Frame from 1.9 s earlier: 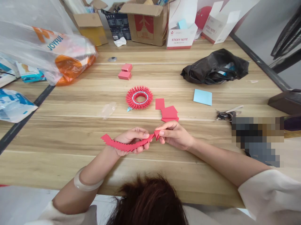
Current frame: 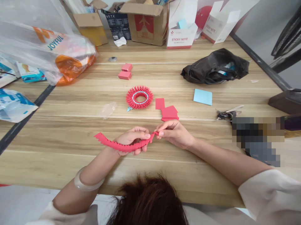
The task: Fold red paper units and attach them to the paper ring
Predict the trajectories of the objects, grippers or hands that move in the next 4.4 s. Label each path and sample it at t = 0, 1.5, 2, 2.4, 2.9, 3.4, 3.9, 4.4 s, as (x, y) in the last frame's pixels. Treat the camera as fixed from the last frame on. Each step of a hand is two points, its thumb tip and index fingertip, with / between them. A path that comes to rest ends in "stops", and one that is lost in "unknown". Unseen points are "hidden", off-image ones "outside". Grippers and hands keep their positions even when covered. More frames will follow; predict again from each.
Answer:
left hand: (152, 137)/(149, 142) (152, 138)/(150, 143) (153, 137)/(150, 142) (155, 138)/(151, 143) (156, 140)/(150, 145) stops
right hand: (160, 135)/(160, 132) (159, 138)/(159, 133) (159, 139)/(160, 133) (158, 138)/(159, 133) (159, 140)/(160, 135) (159, 143)/(159, 138) stops

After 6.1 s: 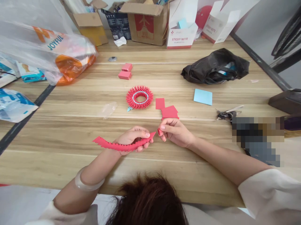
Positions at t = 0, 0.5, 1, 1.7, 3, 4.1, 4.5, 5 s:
strip of stacked red paper units: (125, 148) (125, 149) (126, 151) (131, 148) (141, 131) (180, 113) (183, 110) (183, 111)
spiky red and blue paper ring: (140, 97) (140, 97) (140, 97) (140, 97) (140, 97) (138, 105) (144, 120) (143, 124)
left hand: (152, 137)/(152, 142) (153, 138)/(153, 145) (155, 140)/(154, 146) (155, 132)/(152, 138) (137, 114)/(139, 116) (141, 121)/(145, 111) (144, 122)/(145, 114) (138, 122)/(137, 108)
right hand: (160, 128)/(162, 131) (159, 130)/(160, 132) (158, 135)/(159, 136) (162, 122)/(156, 123) (152, 151)/(145, 140) (158, 131)/(160, 129) (163, 121)/(164, 117) (163, 122)/(163, 118)

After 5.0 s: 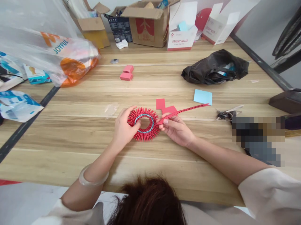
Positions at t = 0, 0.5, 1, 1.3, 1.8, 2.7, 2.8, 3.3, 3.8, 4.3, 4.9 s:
strip of stacked red paper units: (182, 111) (187, 113) (183, 115) (184, 115) (186, 119) (184, 115) stops
spiky red and blue paper ring: (143, 124) (148, 137) (146, 142) (146, 143) (145, 142) (146, 143) (146, 143) (145, 144) (144, 145) stops
left hand: (139, 121)/(138, 108) (146, 130)/(149, 122) (151, 132)/(152, 129) (151, 132)/(153, 129) (151, 132)/(153, 128) (151, 131)/(151, 129) (151, 131)/(151, 130) (151, 132)/(151, 131) (151, 133)/(150, 133) stops
right hand: (163, 121)/(163, 118) (165, 119)/(167, 115) (162, 124)/(164, 120) (162, 126)/(164, 121) (161, 127)/(163, 121) (160, 128)/(163, 123) (160, 128)/(163, 123) (159, 129)/(161, 125) (158, 130)/(161, 126) (158, 132)/(162, 128) (158, 133)/(161, 128)

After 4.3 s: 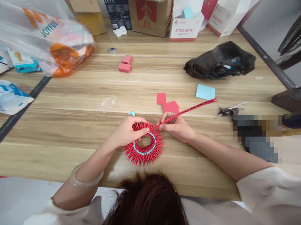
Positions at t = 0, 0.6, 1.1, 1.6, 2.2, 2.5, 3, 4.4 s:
strip of stacked red paper units: (186, 111) (187, 111) (185, 111) (183, 111) (184, 111) (186, 114) (186, 119) (180, 115)
left hand: (151, 131)/(150, 131) (151, 131)/(151, 131) (151, 131)/(151, 132) (151, 132)/(151, 132) (151, 132)/(152, 132) (151, 132)/(150, 134) (152, 137)/(151, 132) (152, 139)/(150, 135)
right hand: (159, 128)/(163, 124) (159, 129)/(162, 124) (157, 129)/(162, 125) (158, 128)/(163, 125) (158, 129)/(162, 125) (158, 131)/(161, 127) (156, 134)/(160, 130) (155, 135)/(158, 131)

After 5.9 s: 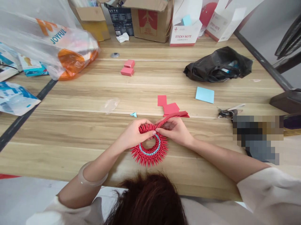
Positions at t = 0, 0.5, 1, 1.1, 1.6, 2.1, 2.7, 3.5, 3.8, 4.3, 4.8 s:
strip of stacked red paper units: (172, 115) (176, 114) (189, 112) (188, 112) (177, 104) (177, 104) (178, 109) (174, 111) stops
spiky red and blue paper ring: (149, 144) (149, 145) (153, 143) (152, 143) (150, 144) (149, 144) (148, 146) (147, 149) (147, 150) (147, 149) (147, 148)
left hand: (157, 133)/(154, 132) (155, 131)/(153, 133) (156, 130)/(158, 127) (156, 129)/(156, 128) (157, 131)/(155, 130) (156, 133)/(153, 131) (155, 135)/(152, 134) (155, 137)/(152, 138) (155, 138)/(152, 138) (155, 137)/(152, 137) (155, 139)/(153, 134)
right hand: (156, 131)/(155, 126) (157, 128)/(156, 123) (162, 120)/(162, 115) (162, 120)/(162, 115) (161, 121)/(160, 118) (160, 124)/(160, 121) (159, 126)/(159, 125) (157, 129)/(158, 129) (156, 131)/(157, 128) (157, 134)/(157, 129) (156, 134)/(156, 130)

